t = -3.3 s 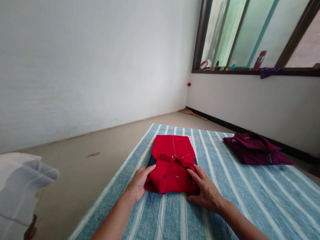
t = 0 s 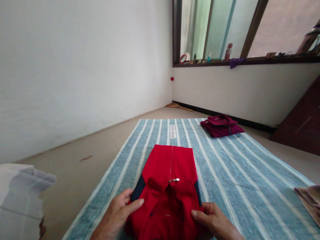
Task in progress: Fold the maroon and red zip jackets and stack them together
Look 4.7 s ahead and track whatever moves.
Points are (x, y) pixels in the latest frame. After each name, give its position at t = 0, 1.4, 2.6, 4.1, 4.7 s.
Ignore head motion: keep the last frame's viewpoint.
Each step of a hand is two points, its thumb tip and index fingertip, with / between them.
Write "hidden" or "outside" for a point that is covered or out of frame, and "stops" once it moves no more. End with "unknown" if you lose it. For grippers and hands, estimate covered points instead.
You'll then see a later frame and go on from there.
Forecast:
red zip jacket with navy panels: (169, 192) (172, 149) (170, 169) (172, 136) (172, 140)
right hand: (190, 211)/(194, 227) (191, 115)/(189, 117) (196, 218)/(186, 205) (187, 133)/(184, 135) (184, 131)/(180, 132)

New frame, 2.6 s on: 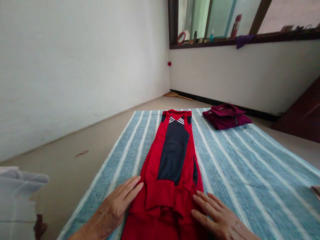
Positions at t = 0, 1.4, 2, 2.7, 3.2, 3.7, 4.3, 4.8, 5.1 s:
red zip jacket with navy panels: (170, 170) (172, 133) (171, 135) (170, 136) (171, 136) (171, 138) (170, 136) (173, 136) (172, 133)
left hand: (126, 197)/(144, 186) (154, 130)/(157, 126) (160, 127)/(162, 129) (158, 137)/(159, 135) (156, 139)/(159, 139) (164, 130)/(160, 125) unknown
right hand: (202, 227)/(190, 213) (190, 130)/(186, 131) (184, 124)/(180, 126) (186, 138)/(185, 131) (186, 139)/(186, 133) (186, 133)/(186, 131) (183, 143)/(183, 134) (191, 153)/(195, 147) (191, 152)/(193, 146)

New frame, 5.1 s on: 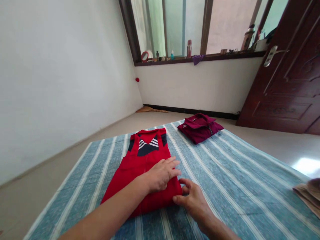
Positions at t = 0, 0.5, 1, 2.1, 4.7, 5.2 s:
red zip jacket with navy panels: (144, 172) (147, 169) (146, 169) (145, 177) (157, 239) (158, 216)
left hand: (164, 182)/(179, 177) (168, 169)/(171, 170) (172, 169)/(174, 170) (163, 171)/(154, 160) unknown
right hand: (173, 199)/(175, 182) (171, 192)/(172, 194) (169, 183)/(173, 190) (168, 181)/(169, 181) outside (174, 167)/(171, 157)

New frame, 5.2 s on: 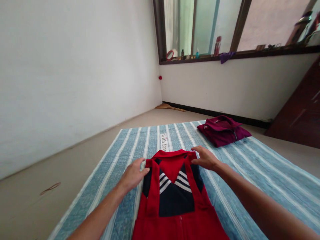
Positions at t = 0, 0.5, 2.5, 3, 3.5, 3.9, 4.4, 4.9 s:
red zip jacket with navy panels: (175, 201) (175, 205) outside outside outside outside outside outside
left hand: (150, 169)/(149, 161) (154, 161)/(153, 160) unknown

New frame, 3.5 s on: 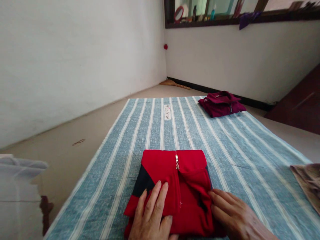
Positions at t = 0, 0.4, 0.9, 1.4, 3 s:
right hand: (218, 217)/(209, 213) (195, 230)/(184, 220) (194, 227)/(190, 229) (194, 226)/(187, 225) (171, 166)/(176, 172)

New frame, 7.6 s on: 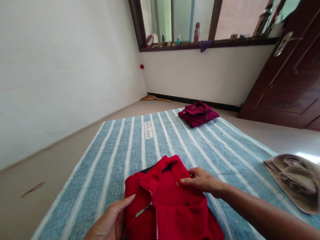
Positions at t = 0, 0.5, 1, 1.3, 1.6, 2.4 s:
red zip jacket with navy panels: (167, 203) (174, 202) (177, 203) (177, 199) (177, 199) (178, 202)
right hand: (181, 181)/(183, 183) (177, 169)/(172, 166) (174, 163)/(175, 160) (194, 163)/(196, 165) (193, 163)/(200, 172) (197, 158)/(203, 171)

